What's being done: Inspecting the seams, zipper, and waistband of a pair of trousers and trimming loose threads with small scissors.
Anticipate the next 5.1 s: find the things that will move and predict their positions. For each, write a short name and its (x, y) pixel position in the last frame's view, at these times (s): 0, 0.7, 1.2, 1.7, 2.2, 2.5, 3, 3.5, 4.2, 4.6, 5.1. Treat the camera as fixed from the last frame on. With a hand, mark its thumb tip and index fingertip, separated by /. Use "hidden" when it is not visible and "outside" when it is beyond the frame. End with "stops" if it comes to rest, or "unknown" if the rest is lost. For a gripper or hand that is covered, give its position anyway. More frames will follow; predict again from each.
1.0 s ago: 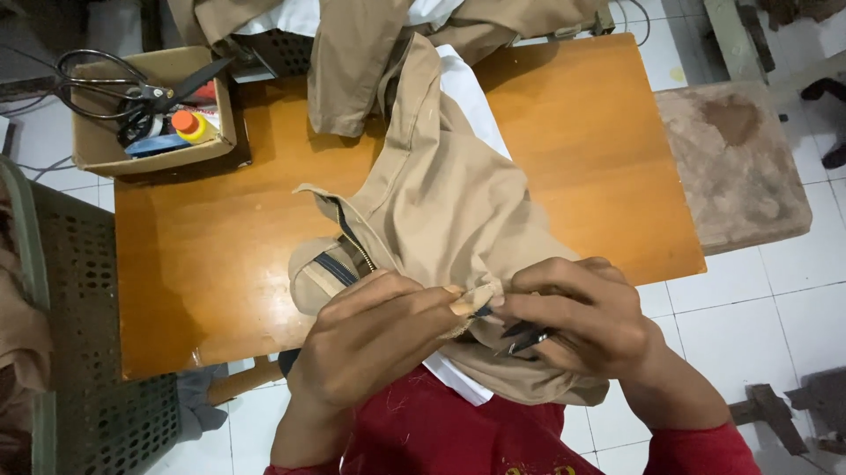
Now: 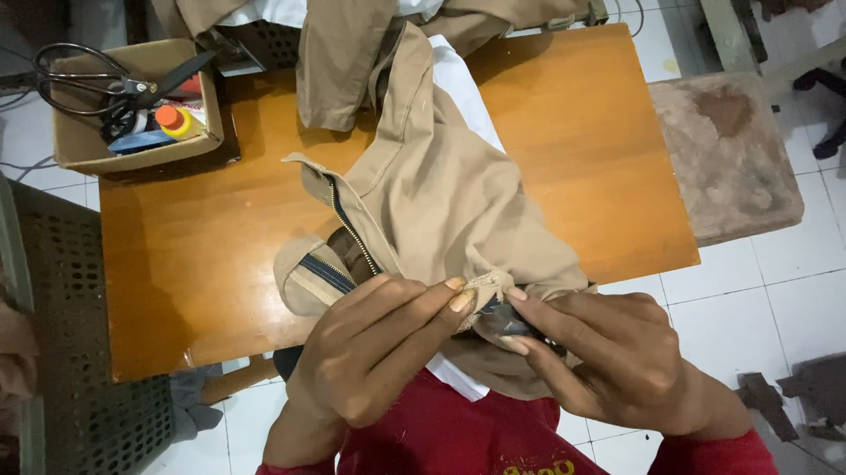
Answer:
small black thread snips: (516, 326) (509, 315) (508, 312) (509, 314) (509, 310) (507, 307) (507, 306) (510, 306) (510, 305) (508, 302) (538, 286)
left hand: (451, 327)/(459, 299) (461, 319)/(460, 300) (461, 311)/(461, 297) (470, 310)/(467, 296) (466, 305)/(471, 291) (470, 304)/(467, 291) (464, 306)/(464, 291) (461, 298)/(460, 285) (462, 306)/(465, 288) (461, 301)/(465, 286) (468, 297)/(457, 283)
right hand: (518, 332)/(520, 297) (511, 321)/(510, 292) (512, 319)/(508, 290) (514, 318)/(512, 291) (514, 316)/(513, 292) (514, 315)/(511, 291) (512, 312)/(511, 288) (510, 312)/(510, 285) (510, 305)/(513, 283) (515, 304)/(511, 283) (483, 302)/(487, 279)

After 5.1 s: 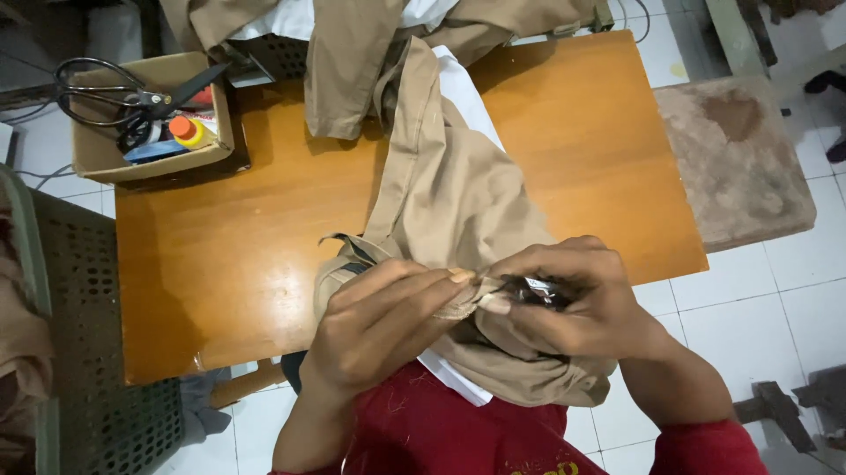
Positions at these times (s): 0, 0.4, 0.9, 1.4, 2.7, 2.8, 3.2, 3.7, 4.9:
small black thread snips: (539, 290) (547, 301) (556, 304) (527, 308) (515, 328) (516, 328) (514, 327) stops
left hand: (469, 301)/(459, 287) (479, 352)/(445, 277) (437, 298)/(449, 299) (460, 309)/(454, 311) (460, 329)/(464, 323) (461, 332)/(467, 321) (456, 335)/(466, 323) (457, 338)/(465, 320) (454, 330)/(460, 315)
right hand: (485, 306)/(489, 283) (502, 291)/(498, 297) (521, 286)/(523, 283) (532, 320)/(514, 274) (536, 340)/(517, 312) (534, 340)/(519, 311) (529, 340)/(516, 311) (538, 341)/(519, 306) (532, 336)/(513, 307)

